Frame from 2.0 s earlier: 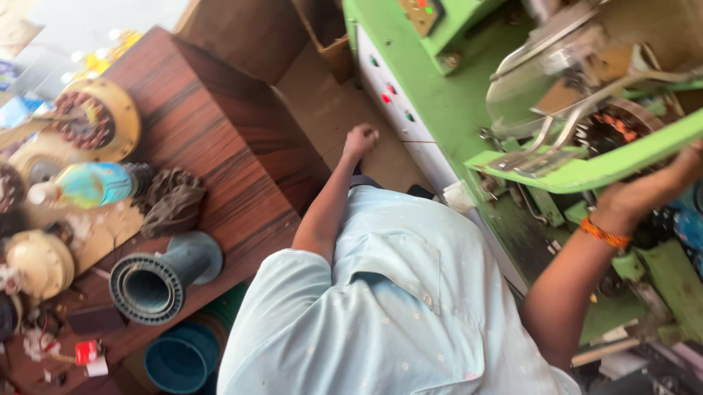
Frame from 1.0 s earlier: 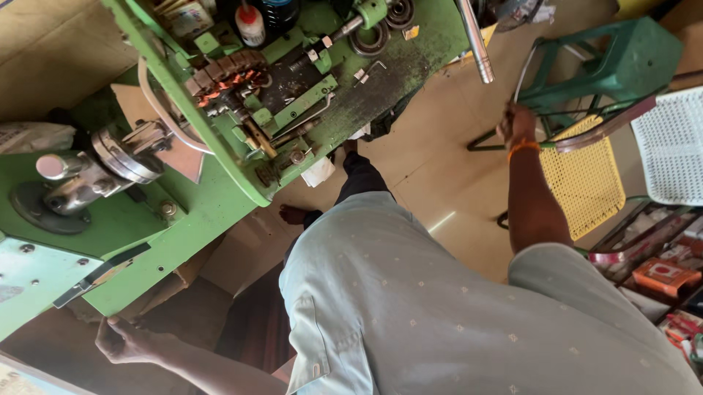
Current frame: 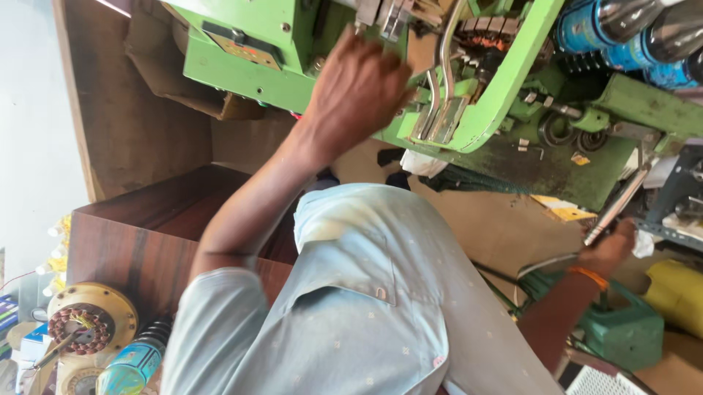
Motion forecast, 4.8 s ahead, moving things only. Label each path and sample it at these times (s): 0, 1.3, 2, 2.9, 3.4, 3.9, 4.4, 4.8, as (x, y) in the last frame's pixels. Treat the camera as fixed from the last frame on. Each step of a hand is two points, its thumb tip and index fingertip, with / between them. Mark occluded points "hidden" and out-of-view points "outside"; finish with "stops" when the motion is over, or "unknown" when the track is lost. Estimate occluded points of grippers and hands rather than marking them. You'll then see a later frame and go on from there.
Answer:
copper-wound motor stator: (489, 38) (489, 38) (527, 42) (553, 33) (553, 33) (541, 29) (527, 20) (507, 40)
steel lever handle: (617, 205) outside stops
curved steel winding arm: (368, 22) (362, 52) (367, 67) (388, 59) (388, 59) (388, 59) (388, 59) (376, 68)
left hand: (400, 79)/(392, 65) (425, 154)/(427, 126) (404, 125)/(397, 109) (514, 58)/(490, 5) (513, 53)/outside (493, 50)/(489, 35) (459, 39)/(463, 26) (364, 58)/(394, 60)
right hand: (633, 209)/(621, 207) outside (532, 43)/(524, 18) (565, 46)/outside (576, 37)/outside (569, 11)/outside (553, 3)/outside (698, 81)/(689, 64)

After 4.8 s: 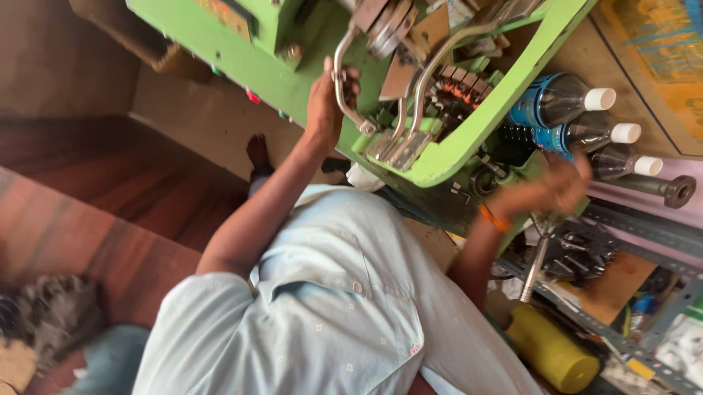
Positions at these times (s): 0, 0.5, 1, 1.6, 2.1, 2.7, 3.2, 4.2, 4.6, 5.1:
copper-wound motor stator: (461, 93) (461, 93) (461, 93) (455, 88) (455, 90) (456, 79) (461, 79) (457, 84) stops
steel lever handle: (535, 267) (517, 257) stops
curved steel winding arm: (338, 77) (335, 86) (334, 78) (347, 33) (378, 21) (344, 63) (360, 48) stops
left hand: (329, 63)/(356, 75) (324, 67)/(345, 86) outside/(381, 9) (344, 43)/(346, 20) (408, 106)/(394, 91) (379, 148)/(375, 136) (283, 125)/(279, 96) (194, 74)/(196, 60) (205, 81)/(203, 66) (200, 77)/(202, 65)
right hand: (577, 172)/(574, 158) (509, 273)/(498, 268) (511, 108)/(522, 99) (442, 101)/(451, 68) (439, 101)/(450, 66) (437, 77)/(452, 65) (447, 83)/(455, 67) (453, 96)/(460, 82) (460, 96)/(459, 82) (454, 92)/(455, 74)

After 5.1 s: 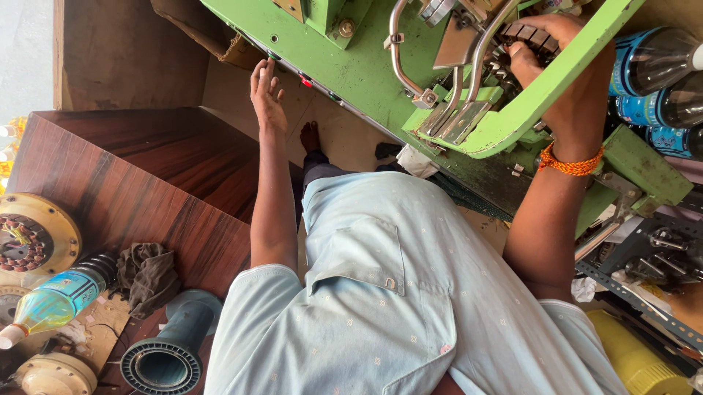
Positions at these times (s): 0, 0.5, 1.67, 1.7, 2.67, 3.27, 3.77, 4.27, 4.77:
copper-wound motor stator: (527, 47) (521, 41) (510, 37) (511, 37) (517, 55) stops
left hand: (261, 62)/(262, 51) (239, 54)/(246, 45) (324, 160)/(322, 154) (324, 160)/(321, 155) (336, 153)/(334, 148) (343, 157)/(342, 151) (351, 140)/(344, 143) (358, 145)/(352, 142) (361, 149)/(359, 145)
right hand: (524, 55)/(527, 33) (514, 45)/(515, 28) (529, 42)/(526, 25) (530, 42)/(526, 25) (552, 91)/(553, 75) outside unknown

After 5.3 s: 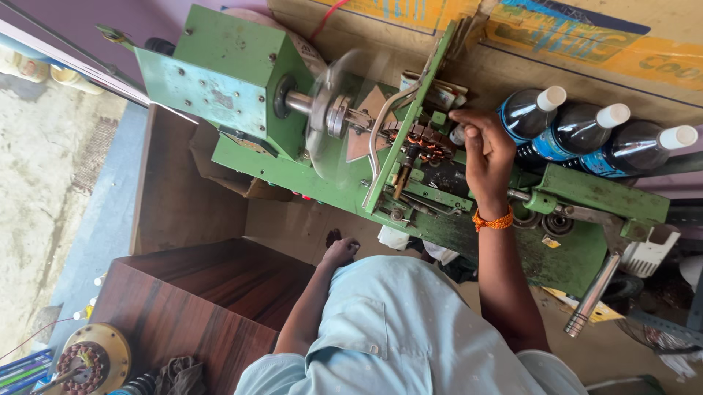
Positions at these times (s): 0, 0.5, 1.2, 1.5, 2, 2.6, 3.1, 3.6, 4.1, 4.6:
left hand: (362, 242)/(362, 239) (361, 243)/(361, 241) (359, 246)/(359, 244) (361, 243)/(358, 246) (360, 230)/(361, 243) (358, 230)/(360, 241) (352, 232)/(355, 244) (362, 223)/(363, 234) (352, 239)/(349, 237) (366, 249)/(368, 240)
right hand: (469, 126)/(458, 117) (448, 177)/(449, 155) (448, 175)/(444, 150) (455, 173)/(443, 154) (454, 178)/(442, 155) (447, 192)/(449, 156) (449, 183)/(443, 160) (476, 165)/(473, 145) (443, 112)/(428, 106) (463, 102)/(458, 110)

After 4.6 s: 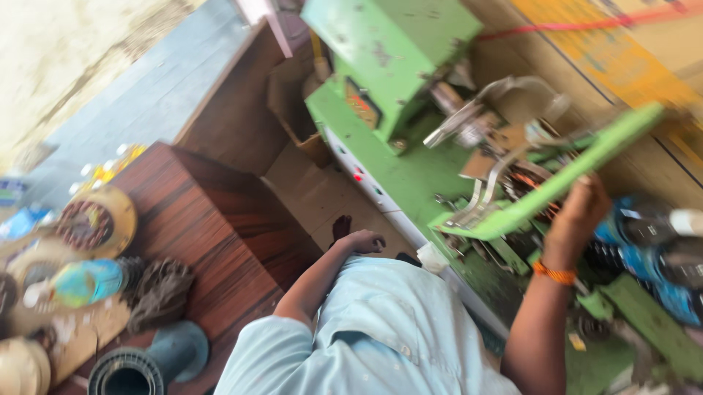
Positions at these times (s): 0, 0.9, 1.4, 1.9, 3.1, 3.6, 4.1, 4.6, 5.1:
copper-wound motor stator: (535, 187) (535, 187) (535, 187) (535, 187) (535, 187) (535, 187) (539, 203) (545, 202) (539, 192)
curved steel winding arm: (453, 124) (453, 124) hidden hidden (423, 156) (423, 155) (432, 165) (439, 166) (441, 172)
left hand: (385, 254)/(389, 246) (411, 262)/(418, 251) (372, 232)/(369, 224) (338, 209)/(341, 206) (441, 250)/(453, 223) (442, 251)/(452, 221) (459, 232)/(475, 207) (420, 207)/(420, 197) (430, 166)/(461, 186)

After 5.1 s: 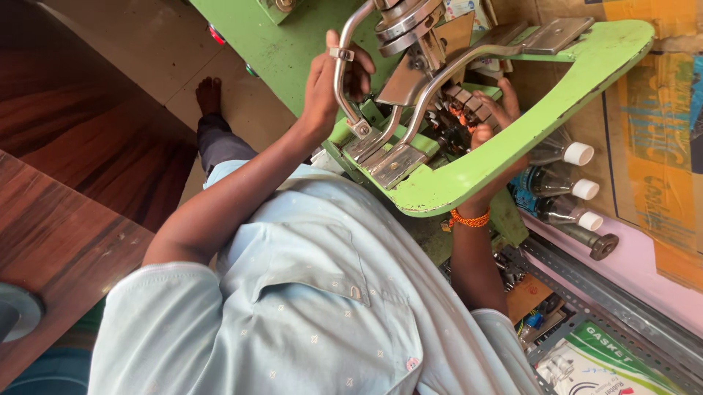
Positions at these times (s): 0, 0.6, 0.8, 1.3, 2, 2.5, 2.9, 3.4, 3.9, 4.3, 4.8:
copper-wound motor stator: (464, 113) (459, 115) (459, 115) (459, 115) (442, 109) (422, 118) (400, 129) (452, 116) (455, 121) (458, 112) (461, 101)
steel lever handle: (485, 287) (485, 287) (485, 287) (460, 278) (453, 266) (458, 276) (458, 276) (458, 276) (458, 276) hidden hidden
curved steel winding arm: (341, 54) (348, 40) (337, 46) (328, 58) (328, 58) (328, 58) (328, 58) (328, 58) (334, 56) (331, 48) (333, 48)
left hand: (324, 38)/(363, 71) (339, 26)/(381, 22) (342, 18)/(383, 13) (304, 0)/(381, 20) (379, 103)/(389, 74) (390, 113)/(396, 120) (364, 122)/(376, 127) (364, 104)/(374, 87) (337, 95)/(343, 84) (338, 143)/(371, 113) (334, 135)/(365, 113)
right hand: (483, 119)/(485, 95) (500, 116)/(507, 84) (513, 160)/(520, 140) (465, 295)/(441, 289) (454, 276)/(451, 274) (492, 138)/(487, 103) (484, 153)/(473, 124) (489, 124)/(488, 106) (445, 97)/(455, 75) (449, 92)/(457, 77) (450, 92)/(467, 80)

